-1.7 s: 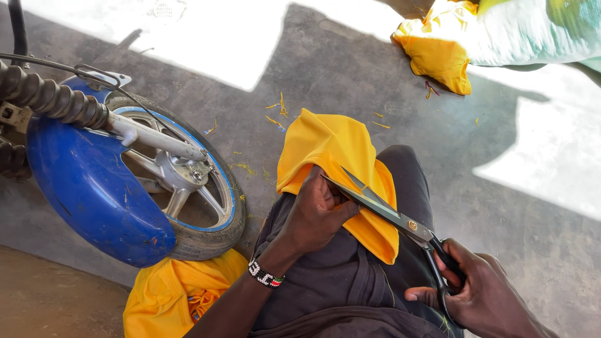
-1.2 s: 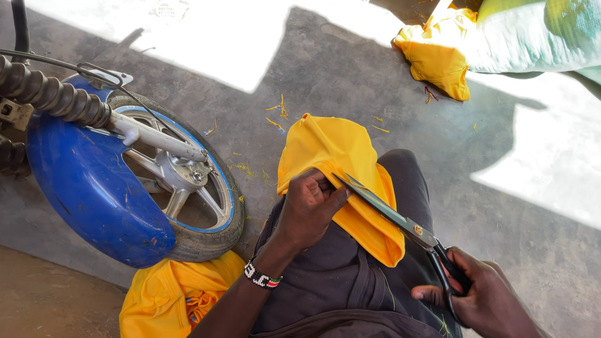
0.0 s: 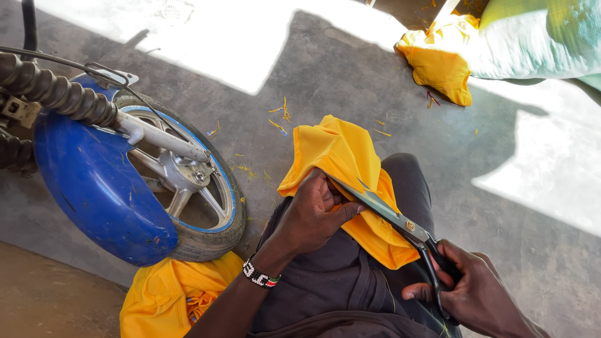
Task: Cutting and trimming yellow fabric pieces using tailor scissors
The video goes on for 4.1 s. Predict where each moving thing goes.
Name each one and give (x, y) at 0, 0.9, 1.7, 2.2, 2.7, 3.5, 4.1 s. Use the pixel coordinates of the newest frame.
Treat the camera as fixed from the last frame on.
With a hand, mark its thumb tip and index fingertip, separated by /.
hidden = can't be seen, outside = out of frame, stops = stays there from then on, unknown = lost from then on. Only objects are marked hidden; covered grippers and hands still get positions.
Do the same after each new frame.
left hand: (359, 212)/(353, 177) (346, 205)/(342, 177) (344, 205)/(342, 171) (353, 215)/(350, 170) (357, 214)/(349, 180) (342, 208)/(336, 166) (345, 213)/(340, 168)
right hand: (403, 298)/(432, 282) (399, 300)/(436, 287) (398, 295)/(435, 281) (398, 283)/(426, 274) (393, 294)/(425, 270) (398, 301)/(428, 282) (396, 300)/(434, 274)

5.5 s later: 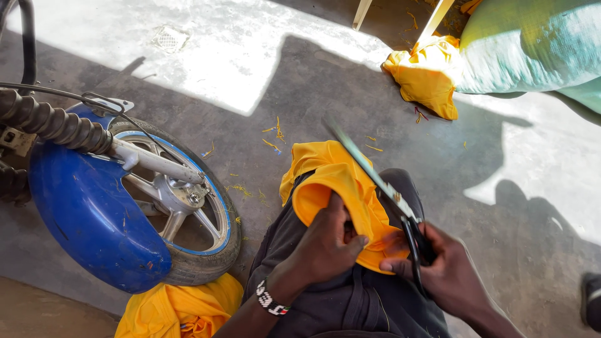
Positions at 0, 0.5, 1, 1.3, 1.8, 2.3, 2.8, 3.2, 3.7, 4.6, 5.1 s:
large black-handled tailor scissors: (396, 200) (480, 141) (600, 230) (538, 239) (530, 223) (552, 268) (417, 188) (371, 170) (402, 159) (360, 179) (383, 201)
yellow fabric garment: (349, 192) (367, 189) (411, 184) (404, 163) (382, 216) (396, 221) (380, 209) (362, 204) (376, 204) (357, 217) (368, 226)
left hand: (361, 241)/(355, 202) (320, 197)/(319, 165) (325, 133)/(330, 122) (346, 85)/(360, 72) (317, 229)/(331, 212) outside (280, 172)/(277, 181) (287, 166)/(289, 168) (361, 125)/(364, 110) (297, 197)/(291, 182) (285, 187)/(288, 187)
right hand: (383, 268)/(398, 253) (448, 202)/(460, 193) (538, 277)/(563, 270) (491, 284)/(510, 275) (506, 276)/(524, 262) (521, 316)/(529, 307) (405, 242)/(410, 228) (366, 213)/(375, 210) (386, 201)/(398, 203) (371, 221)/(384, 214) (402, 246)/(417, 237)

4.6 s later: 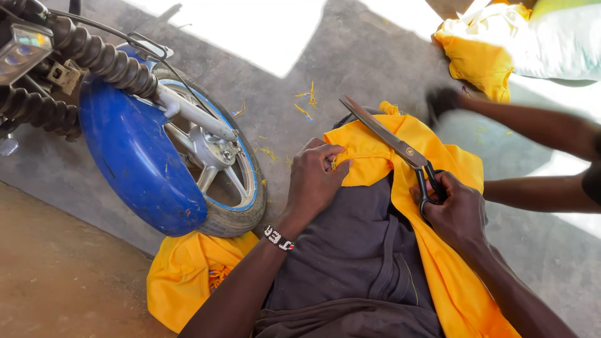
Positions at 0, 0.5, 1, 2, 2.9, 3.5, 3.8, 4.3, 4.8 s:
large black-handled tailor scissors: (408, 152) (432, 176) (443, 183) (386, 163) (405, 157) (440, 182) (434, 183) (430, 181) (428, 182)
yellow fabric garment: (408, 188) (421, 197) (426, 201) (414, 198) (418, 193) (425, 204) stops
left hand: (348, 163)/(342, 149) (336, 152)/(339, 152) (335, 152)/(335, 154) (338, 157)/(334, 155) (333, 160)/(333, 153) (333, 157)/(332, 159) (332, 157)/(334, 146) (334, 157)/(334, 157) (333, 160)/(334, 157)
right hand: (416, 196)/(430, 190) (449, 222)/(465, 214) (476, 234)/(492, 220) (437, 201)/(444, 183) (428, 201)/(456, 191) (472, 238)/(496, 229) (480, 242)/(494, 216) (480, 240)/(492, 209) (483, 240)/(493, 209)

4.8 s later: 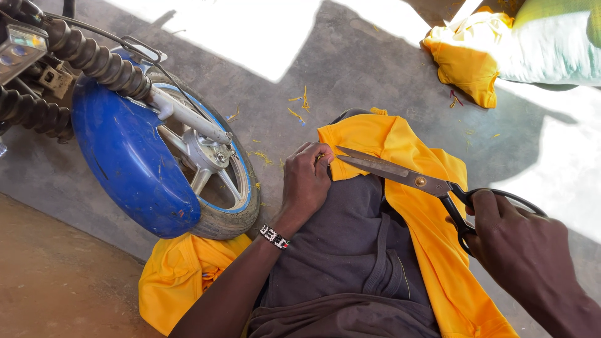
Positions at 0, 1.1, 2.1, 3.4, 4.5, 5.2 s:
large black-handled tailor scissors: (421, 181) (438, 183) (425, 178) (432, 169) (414, 148) (387, 96)
yellow fabric garment: (420, 205) (431, 216) (430, 212) (427, 193) (427, 193) (418, 186)
left hand: (327, 160)/(328, 157) (332, 150)/(333, 150) (333, 159)/(338, 150) (309, 142)/(311, 138) (305, 153)/(305, 154) (352, 127)/(368, 98)
right hand: (475, 237)/(484, 207) (459, 244)/(498, 231) (487, 239)/(499, 210) (448, 231)/(496, 231) (418, 203)/(446, 200) (375, 154)/(388, 150)

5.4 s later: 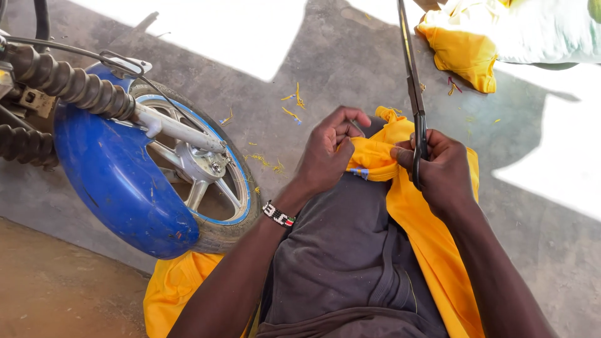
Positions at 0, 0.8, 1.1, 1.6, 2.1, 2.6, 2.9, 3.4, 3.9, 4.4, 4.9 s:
large black-handled tailor scissors: (415, 94) (406, 96) (406, 97) (403, 96) (399, 111) (444, 169) (432, 166) (417, 129) (383, 124) (422, 169) (437, 193)
yellow fabric garment: (411, 197) (420, 205) (418, 208) (413, 206) (411, 209) (424, 209) (425, 206) (426, 211) (435, 199) (419, 192) (422, 197)
left hand: (350, 144)/(367, 121) (379, 159)/(373, 147) (365, 147)/(368, 148) (328, 140)/(330, 123) (340, 146)/(344, 151) (335, 144)/(340, 145) (337, 143)/(342, 144) (282, 147)/(254, 112) (349, 144)/(353, 161) (352, 163)/(346, 133) (374, 161)/(360, 112)
right hand: (396, 154)/(412, 153) (382, 153)/(399, 150) (378, 158)/(397, 149) (379, 156)/(395, 150) (385, 169)/(401, 166) (465, 227)/(511, 219) (465, 214)/(495, 208) (418, 184)/(436, 183) (369, 188)/(391, 179) (420, 223)/(440, 222) (441, 254)/(463, 249)

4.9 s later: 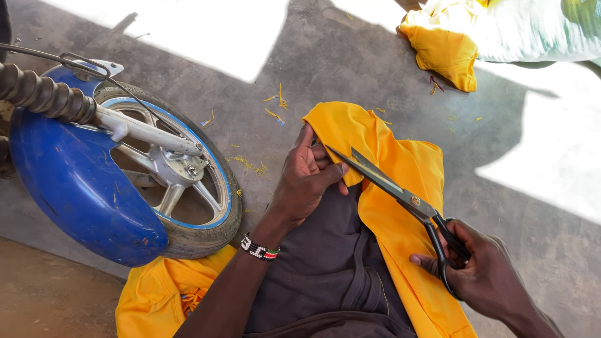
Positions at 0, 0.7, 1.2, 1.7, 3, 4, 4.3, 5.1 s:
large black-handled tailor scissors: (414, 201) (395, 188) (398, 184) (393, 185) (408, 188) (409, 204) (406, 200) (402, 197)
left hand: (345, 171)/(332, 120) (351, 171)/(336, 121) (352, 160)/(344, 124) (352, 174)/(345, 134) (357, 156)/(353, 136) (353, 172)/(352, 143) (363, 180)/(351, 142) (359, 180)/(351, 139)
right hand: (417, 264)/(439, 258) (386, 258)/(426, 241) (394, 248)/(430, 244) (386, 253)/(424, 233) (403, 248)/(438, 246) (399, 269)/(435, 259) (392, 272)/(431, 247) (392, 264)/(428, 250)

